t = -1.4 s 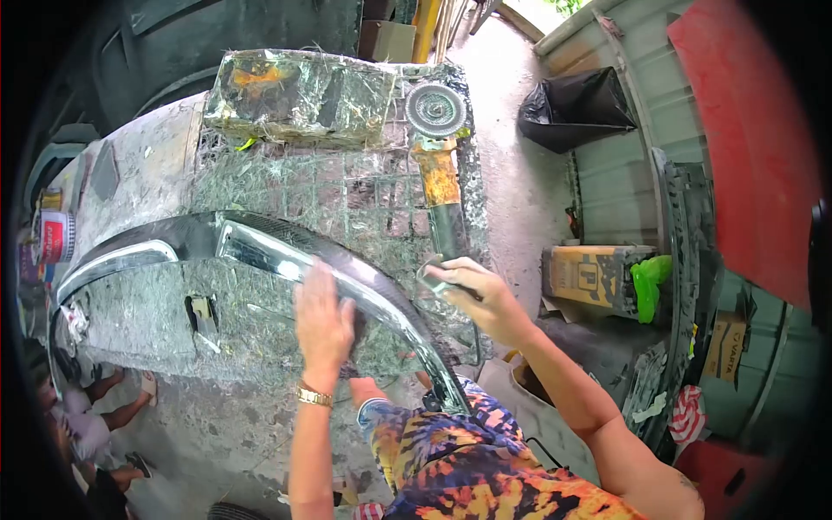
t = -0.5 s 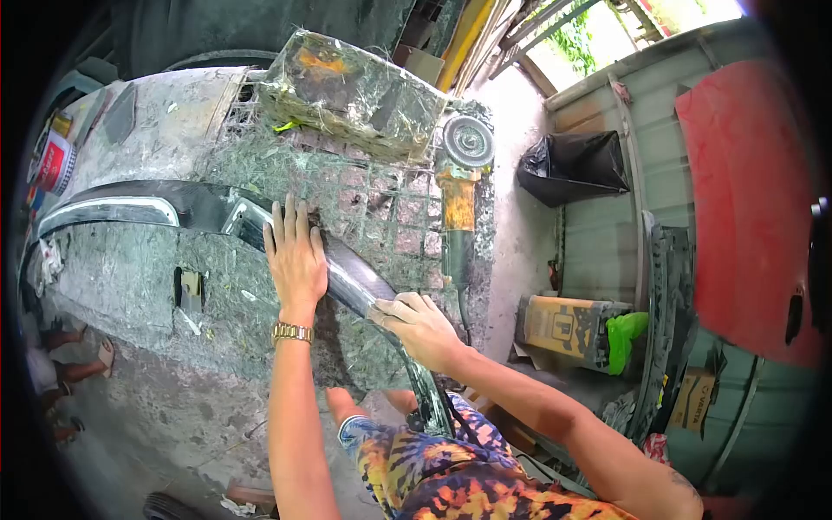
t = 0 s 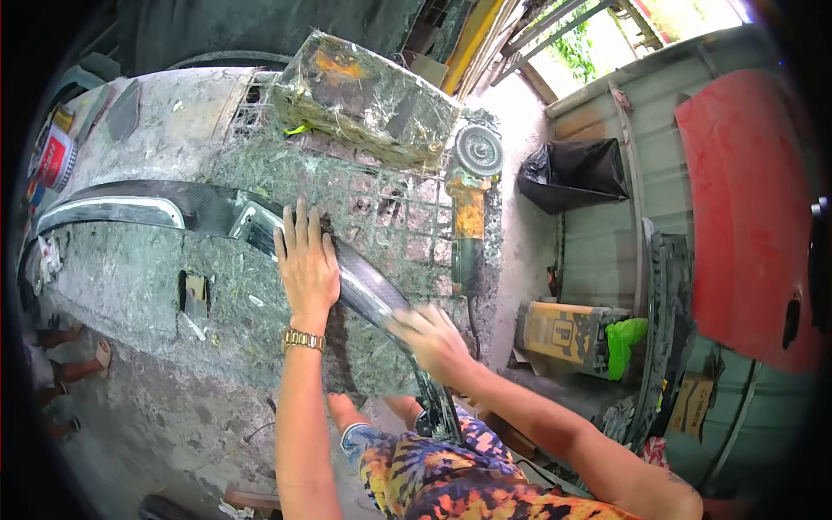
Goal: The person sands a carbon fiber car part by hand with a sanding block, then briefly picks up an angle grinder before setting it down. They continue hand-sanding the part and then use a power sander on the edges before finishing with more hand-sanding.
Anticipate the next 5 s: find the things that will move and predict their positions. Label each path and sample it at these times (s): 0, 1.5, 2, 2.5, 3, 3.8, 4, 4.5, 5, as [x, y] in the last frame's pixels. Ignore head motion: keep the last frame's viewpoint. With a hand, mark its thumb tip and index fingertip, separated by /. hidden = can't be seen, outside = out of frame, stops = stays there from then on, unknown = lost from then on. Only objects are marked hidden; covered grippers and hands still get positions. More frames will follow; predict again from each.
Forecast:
sanding block wrapped in sandpaper: [400, 322] [426, 340] [421, 333] [404, 316] [394, 306] [349, 261] [448, 268] [421, 312] [426, 352]
left hand: [324, 231]/[312, 204] [324, 234]/[314, 211] [323, 233]/[316, 212] [324, 234]/[316, 211] [323, 233]/[316, 211] [315, 233]/[297, 200] [329, 270]/[313, 234] [367, 322]/[364, 303] [343, 245]/[331, 216]
right hand: [412, 341]/[389, 319] [428, 355]/[414, 336] [423, 347]/[406, 327] [411, 333]/[394, 308] [401, 323]/[384, 299] [361, 275]/[345, 254] [438, 278]/[433, 253] [429, 331]/[413, 308] [436, 368]/[413, 351]

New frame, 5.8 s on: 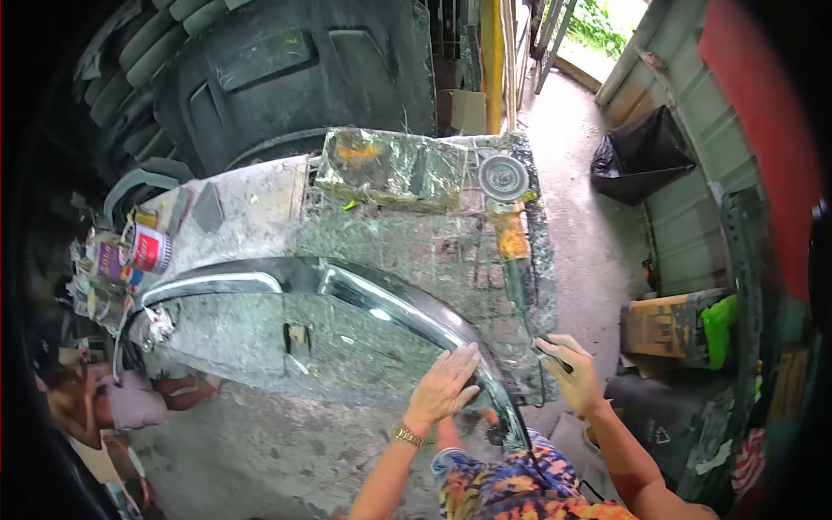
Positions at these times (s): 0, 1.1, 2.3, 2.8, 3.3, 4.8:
sanding block wrapped in sandpaper: [551, 355] [621, 436] [573, 391] [586, 392] [606, 385] [570, 433]
left hand: [477, 387]/[476, 351] [391, 308]/[392, 288] [571, 402]/[554, 389] [584, 400]/[576, 390] [558, 424]/[555, 413] [559, 427]/[566, 408]
right hand: [544, 362]/[538, 339] [610, 438]/[620, 415] [592, 407]/[585, 378] [598, 398]/[595, 377] [605, 388]/[594, 378] [581, 436]/[579, 414]

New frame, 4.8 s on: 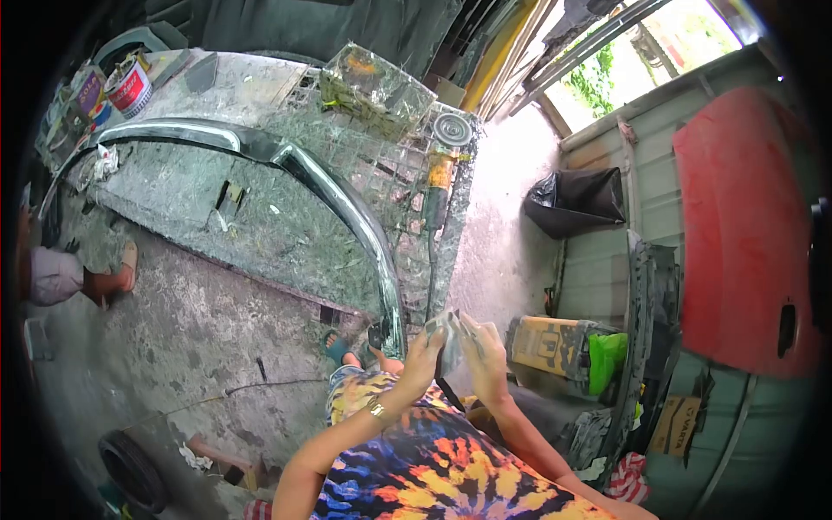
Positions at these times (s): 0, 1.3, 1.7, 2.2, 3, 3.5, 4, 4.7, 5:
sanding block wrapped in sandpaper: [450, 338] [423, 302] [408, 263] [386, 260] [379, 241] [390, 261] [388, 248] [393, 267] [397, 269]
left hand: [441, 327]/[449, 319] [417, 299]/[420, 278] [349, 195]/[342, 182] [344, 180]/[338, 162] [343, 179]/[338, 160] [342, 175]/[336, 159] [340, 175]/[329, 156] [329, 181]/[316, 161] [330, 181]/[316, 160]
right hand: [460, 341]/[462, 316] [423, 321]/[425, 291] [411, 271]/[401, 254] [400, 273]/[381, 257] [394, 250]/[374, 239] [401, 265]/[381, 253] [399, 258]/[379, 248] [403, 274]/[383, 264] [411, 276]/[389, 270]

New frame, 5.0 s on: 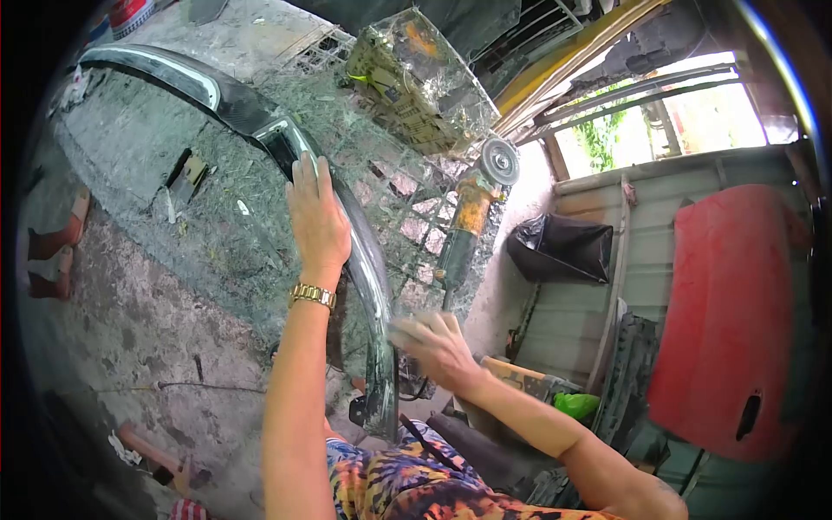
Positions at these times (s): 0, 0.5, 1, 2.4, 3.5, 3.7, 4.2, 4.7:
sanding block wrapped in sandpaper: [400, 333] [395, 330] [391, 302] [484, 306] [579, 274] [586, 267] [593, 296] [565, 211]
orange and black angle grinder: [473, 209] [473, 209] [473, 209] [473, 209] [492, 205] [504, 180] [491, 155] [485, 154]
left hand: [331, 189]/[320, 153] [331, 191]/[321, 152] [323, 196]/[308, 152] [324, 196]/[314, 157] [510, 245]/[476, 241] [525, 218]/[494, 214] [504, 199]/[482, 181] [480, 207]/[443, 191]
right hand: [417, 344]/[390, 332] [408, 338]/[383, 323] [407, 315]/[382, 301] [479, 317]/[474, 293] [577, 279]/[577, 265] [584, 272]/[584, 258] [590, 298]/[590, 285] [567, 220]/[558, 206]

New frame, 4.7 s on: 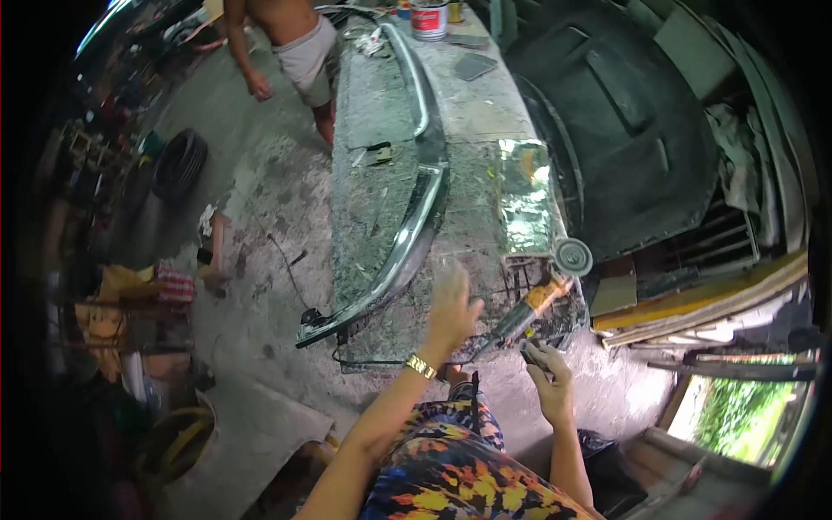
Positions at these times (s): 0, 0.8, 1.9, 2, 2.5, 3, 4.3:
sanding block wrapped in sandpaper: [534, 356] [387, 288] [323, 316] [322, 317] [305, 330] [334, 317] [329, 318]
left hand: [486, 304]/[469, 270] [298, 328]/[288, 314] [335, 344]/[312, 325] [335, 342]/[312, 324] [331, 342]/[313, 324] [337, 342]/[315, 325] [339, 345]/[317, 327]
right hand: [529, 366]/[530, 346] [397, 297]/[382, 285] [329, 323]/[314, 322] [327, 325]/[314, 324] [318, 334]/[305, 333] [340, 327]/[327, 325] [339, 327]/[321, 326]

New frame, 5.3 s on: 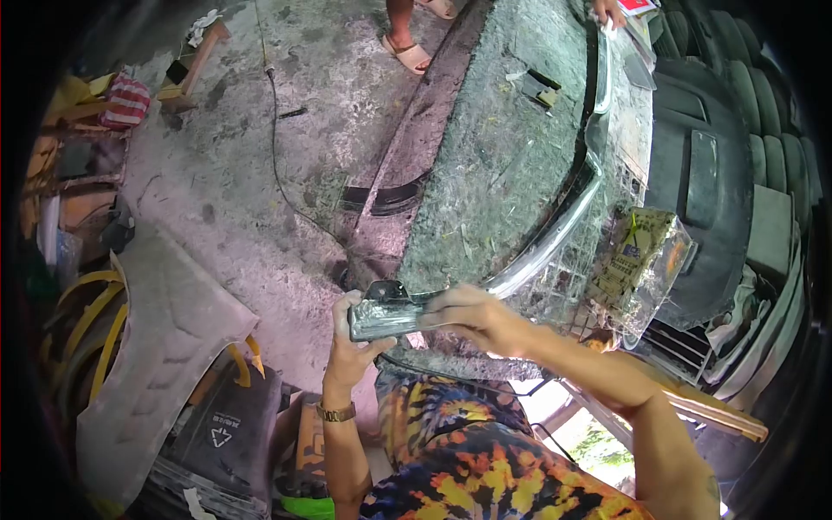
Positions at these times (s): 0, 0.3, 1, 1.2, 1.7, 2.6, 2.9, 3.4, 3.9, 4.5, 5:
long curved carbon fiber car trim: [595, 169] [598, 168] [594, 168] [593, 174] [587, 171] [576, 168] [582, 172] [587, 175] [593, 174] [593, 172] [602, 176]
sanding block wrapped in sandpaper: [430, 312] [466, 306] [472, 306] [358, 326] [407, 319] [413, 316] [418, 319] [345, 328] [447, 313] [390, 321] [504, 299]
right hand: [443, 331]/[424, 321] [481, 324]/[454, 312] [479, 322]/[459, 306] [382, 345]/[351, 332] [409, 335]/[388, 325] [421, 335]/[397, 317] [418, 336]/[393, 325] [373, 343]/[350, 336] [446, 332]/[425, 322] [407, 341]/[384, 330] [517, 314]/[502, 301]

